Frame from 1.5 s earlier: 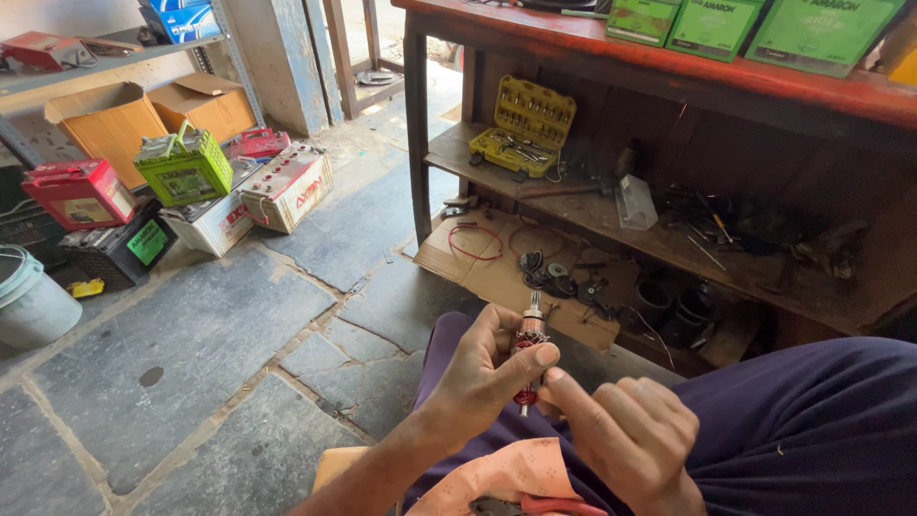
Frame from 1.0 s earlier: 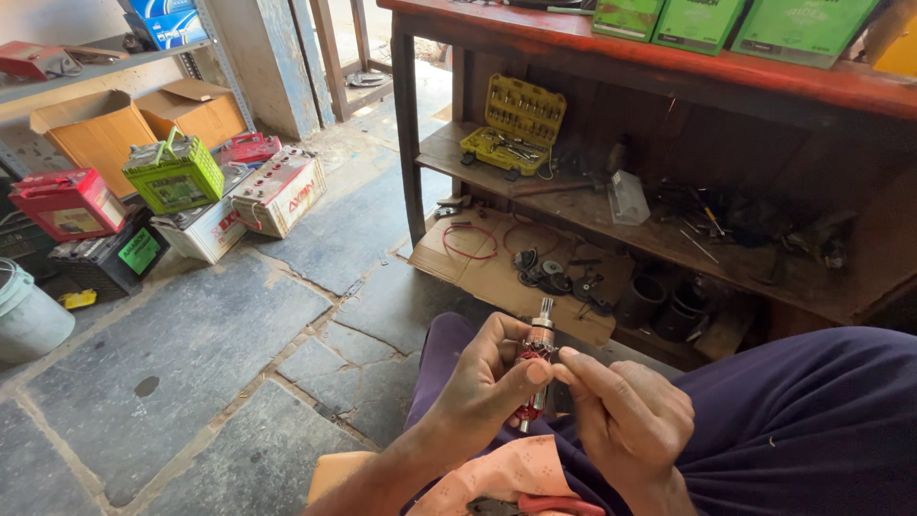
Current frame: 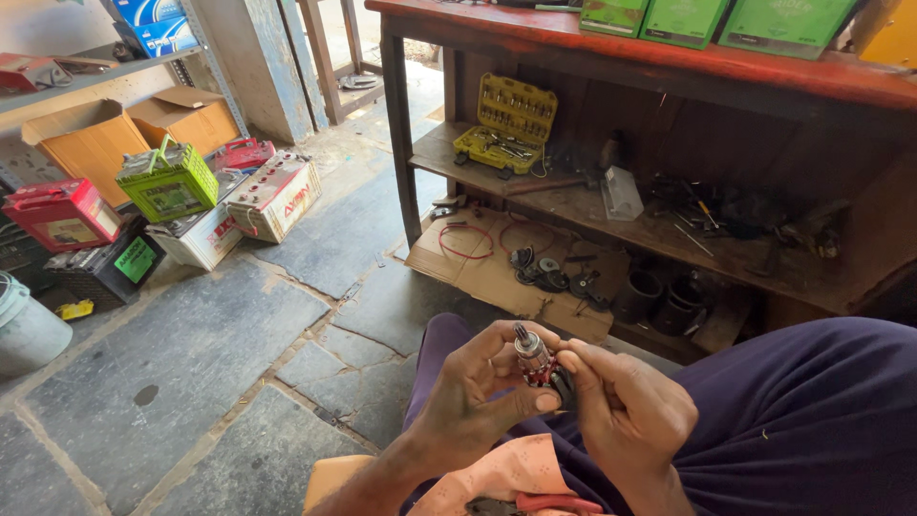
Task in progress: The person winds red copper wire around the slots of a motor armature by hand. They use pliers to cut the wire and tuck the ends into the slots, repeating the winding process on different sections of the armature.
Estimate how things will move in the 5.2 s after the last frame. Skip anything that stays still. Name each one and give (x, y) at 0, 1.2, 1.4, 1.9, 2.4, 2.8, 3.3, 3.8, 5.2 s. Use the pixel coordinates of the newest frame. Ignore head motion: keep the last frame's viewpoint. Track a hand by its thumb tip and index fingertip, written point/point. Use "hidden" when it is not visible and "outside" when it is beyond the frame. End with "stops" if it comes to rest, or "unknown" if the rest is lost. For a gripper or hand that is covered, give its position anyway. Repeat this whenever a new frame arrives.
motor armature with red copper windings: (539, 367) (478, 305) (482, 307) (501, 330) (524, 354) (531, 364) (534, 361) (535, 357) (491, 321)
left hand: (553, 402)/(554, 343) (465, 309)/(477, 275) (468, 310)/(481, 283) (515, 337)/(504, 307) (523, 342)/(534, 347) (538, 369)/(546, 348) (543, 382)/(543, 329) (544, 389)/(549, 335) (476, 316)/(492, 292)
right hand: (567, 352)/(581, 341) (529, 359)/(527, 360) (519, 373)/(522, 366) (518, 379)/(530, 374) (544, 362)/(553, 357) (548, 355)/(560, 345) (555, 351)/(564, 343) (568, 342)/(574, 336) (520, 379)/(521, 369)

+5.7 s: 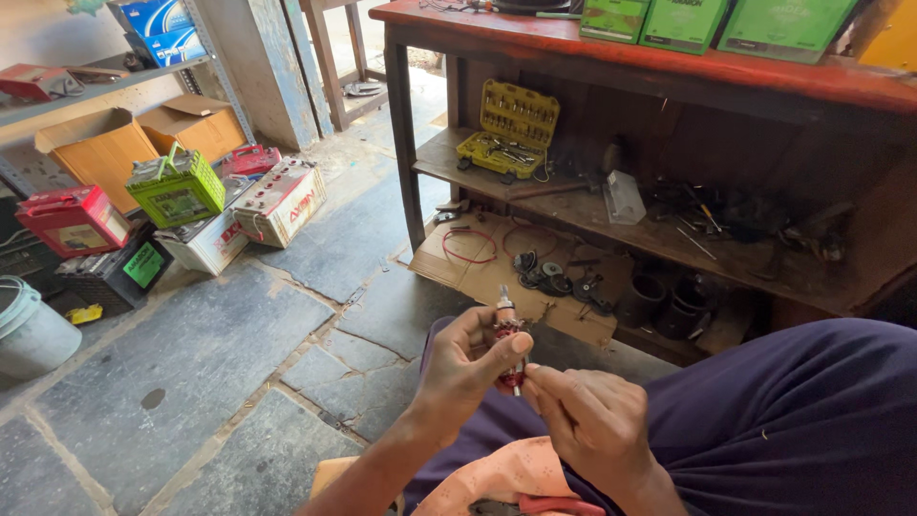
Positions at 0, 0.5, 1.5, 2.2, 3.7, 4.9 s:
motor armature with red copper windings: (510, 344) (526, 357) (531, 360) (532, 363) (511, 343) (532, 358)
left hand: (521, 337)/(517, 321) (539, 358)/(536, 339) (540, 386)/(547, 330) (534, 391)/(550, 341) (519, 334)/(520, 327) (541, 365)/(547, 337)
right hand: (527, 379)/(536, 369) (551, 361)/(558, 344) (554, 358)/(553, 349) (565, 353)/(564, 353) (535, 378)/(541, 366) (557, 351)/(563, 337)

